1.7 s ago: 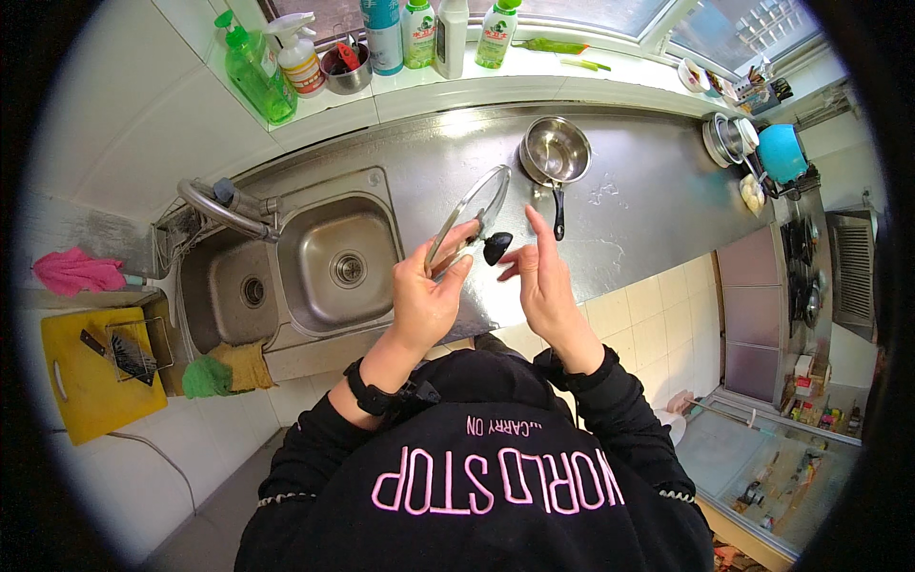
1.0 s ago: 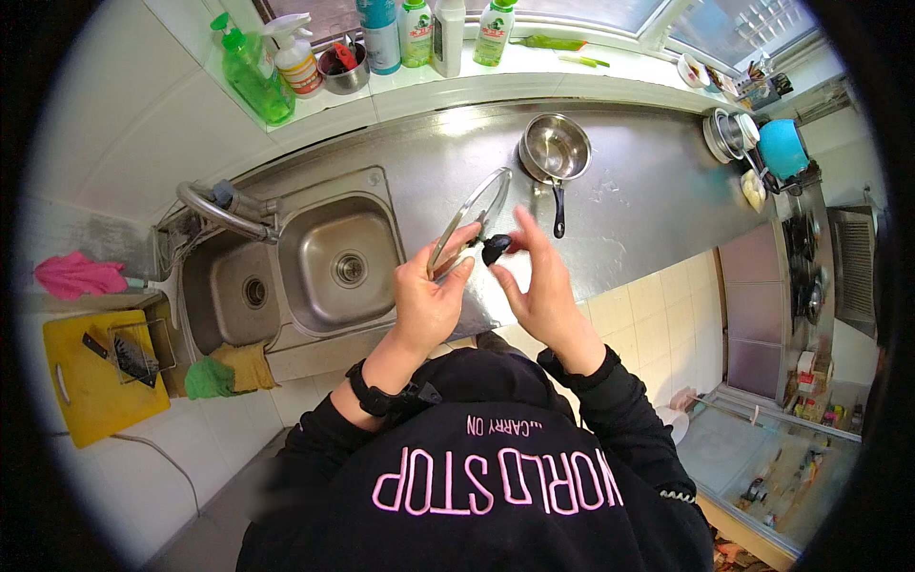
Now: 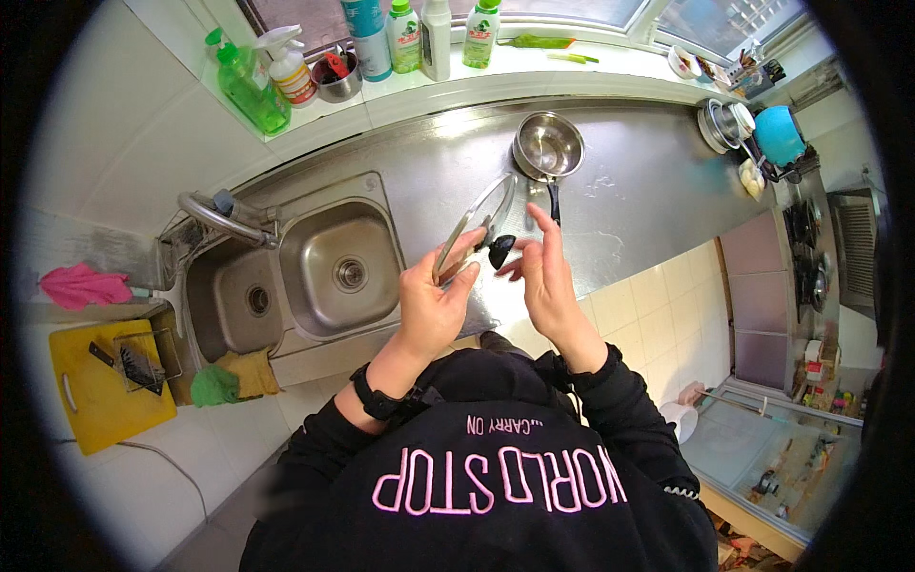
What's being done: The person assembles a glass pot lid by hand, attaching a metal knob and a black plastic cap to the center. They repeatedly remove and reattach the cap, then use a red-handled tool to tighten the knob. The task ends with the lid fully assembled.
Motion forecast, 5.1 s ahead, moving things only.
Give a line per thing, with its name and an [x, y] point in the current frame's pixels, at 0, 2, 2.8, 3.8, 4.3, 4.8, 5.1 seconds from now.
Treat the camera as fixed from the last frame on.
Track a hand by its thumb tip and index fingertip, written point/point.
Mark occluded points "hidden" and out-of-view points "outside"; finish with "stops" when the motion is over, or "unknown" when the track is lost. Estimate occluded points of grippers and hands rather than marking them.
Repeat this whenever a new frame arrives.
glass pot lid: [476, 229] [523, 260] [535, 275] [513, 247] [490, 242] stops
black plastic lid knob: [502, 250] [538, 270] [552, 286] [532, 266] [514, 265] stops
left hand: [474, 264]/[473, 233] [503, 304]/[534, 292] [513, 322]/[545, 317] [506, 293]/[501, 266] [483, 281]/[473, 264] stops
right hand: [498, 270]/[525, 211] [513, 294]/[545, 241] [555, 304]/[541, 256] [521, 285]/[539, 247] [538, 261]/[524, 250] [504, 277]/[524, 238] [525, 246]/[498, 269]

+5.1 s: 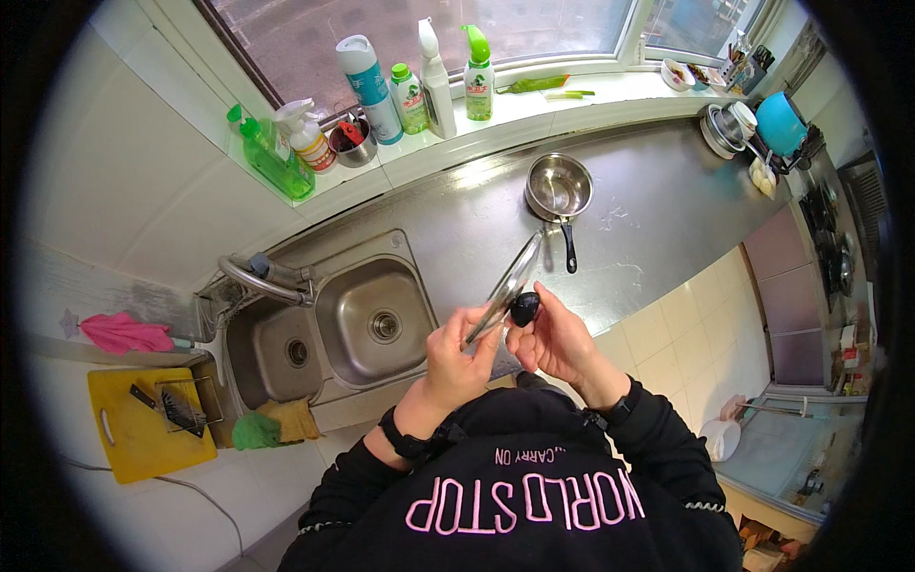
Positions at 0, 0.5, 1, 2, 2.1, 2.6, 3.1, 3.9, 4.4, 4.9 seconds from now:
glass pot lid: [503, 292] [489, 282] [409, 302] [354, 329] [360, 320] [443, 320] [473, 347] [480, 342] [479, 327] [507, 343]
black plastic lid knob: [525, 307] [511, 299] [429, 309] [370, 336] hidden hidden hidden [497, 350] [492, 341] hidden
flat red plastic tool: [350, 133] [350, 133] [350, 133] [352, 121] [381, 124] [466, 260] [473, 334] [480, 311] [477, 261] [531, 295]
left hand: [497, 324]/[488, 313] [488, 316]/[479, 298] [415, 329]/[403, 317] [360, 366]/[355, 342] [364, 364]/[363, 336] [431, 363]/[448, 342] [453, 385]/[472, 368] [462, 376]/[473, 358] [451, 370]/[471, 348] [482, 372]/[507, 361]
right hand: [534, 292]/[512, 315] [510, 305]/[517, 277] [454, 202]/[449, 187] [377, 94]/[376, 98] [410, 101]/[412, 104] [465, 284]/[451, 246] [486, 317]/[480, 326] [486, 309]/[470, 299] [506, 263]/[498, 251] [543, 318]/[538, 316]

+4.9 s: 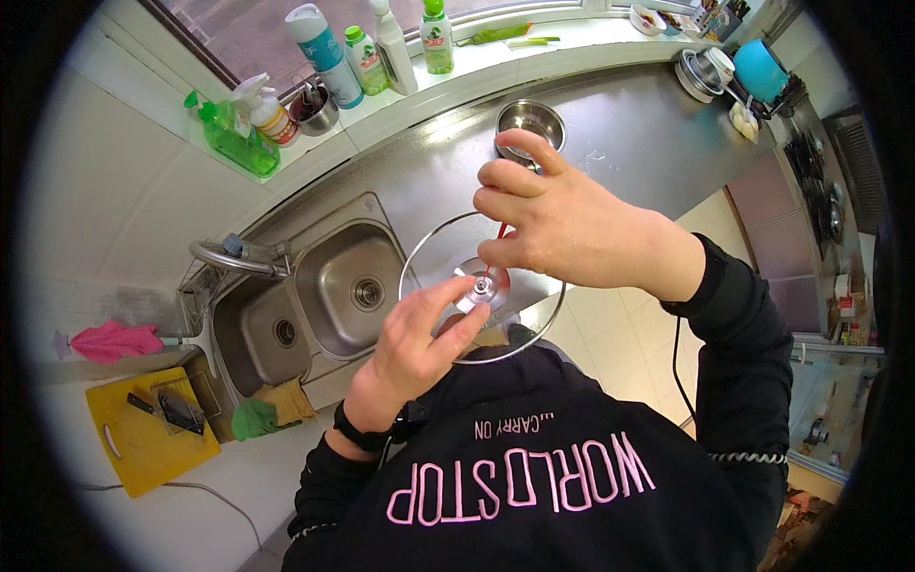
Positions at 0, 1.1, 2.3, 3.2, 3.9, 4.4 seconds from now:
glass pot lid: [482, 287] [475, 293] [506, 308] [462, 289] [511, 334] [509, 326]
black plastic lid knob: hidden hidden [522, 323] [481, 307] hidden hidden
flat red plastic tool: [502, 233] hidden [501, 295] [428, 239] [358, 258] [461, 317]
left hand: [459, 322]/[483, 307] [464, 321]/[480, 306] [490, 332]/[501, 295] [461, 327]/[440, 254] [363, 303]/[360, 257] [434, 328]/[448, 309]
right hand: [515, 255]/[509, 254] [502, 275]/[510, 267] [483, 288]/[471, 275] [514, 286]/[479, 245] [572, 343]/[575, 331] [569, 347]/[571, 350]

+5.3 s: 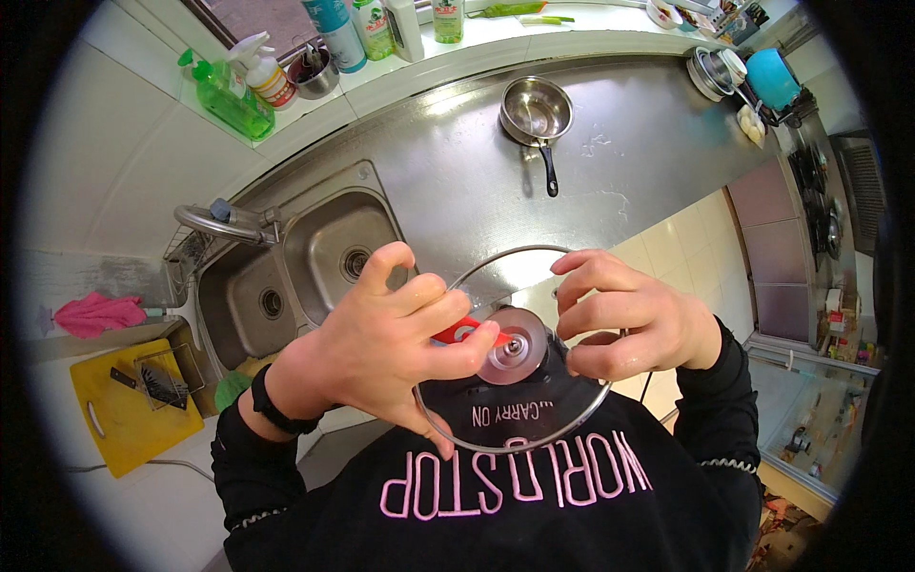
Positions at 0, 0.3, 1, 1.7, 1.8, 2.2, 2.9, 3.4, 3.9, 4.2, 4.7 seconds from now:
glass pot lid: [512, 347] [512, 350] [509, 335] [463, 280] [464, 279] [445, 254] [439, 235] [449, 234] [466, 233] [549, 196] [628, 212]
black plastic lid knob: hidden hidden [534, 361] [496, 300] [495, 298] [473, 259] [475, 239] [485, 245] [507, 253] [579, 208] [643, 229]
flat red plastic tool: [465, 332] [473, 340] [478, 321] [437, 299] [439, 297] [428, 269] [428, 251] [397, 198] [373, 157] [362, 138] [293, 73]
left hand: [458, 449]/[483, 338] [468, 448]/[487, 345] [462, 380]/[492, 331] [441, 320]/[460, 275] [441, 317]/[460, 276] [433, 284]/[445, 251] [437, 270]/[440, 236] [450, 274]/[452, 241] [450, 272]/[459, 234] [368, 145]/[365, 120] [301, 65]/[298, 60]
right hand: [578, 362]/[582, 357] [583, 372]/[581, 362] [562, 340]/[556, 305] [483, 253]/[482, 237] [482, 251]/[475, 233] [494, 282]/[465, 232] [479, 243]/[486, 221] [485, 225]/[494, 243] [518, 210]/[495, 206] [595, 198]/[583, 194] [665, 219]/[660, 221]

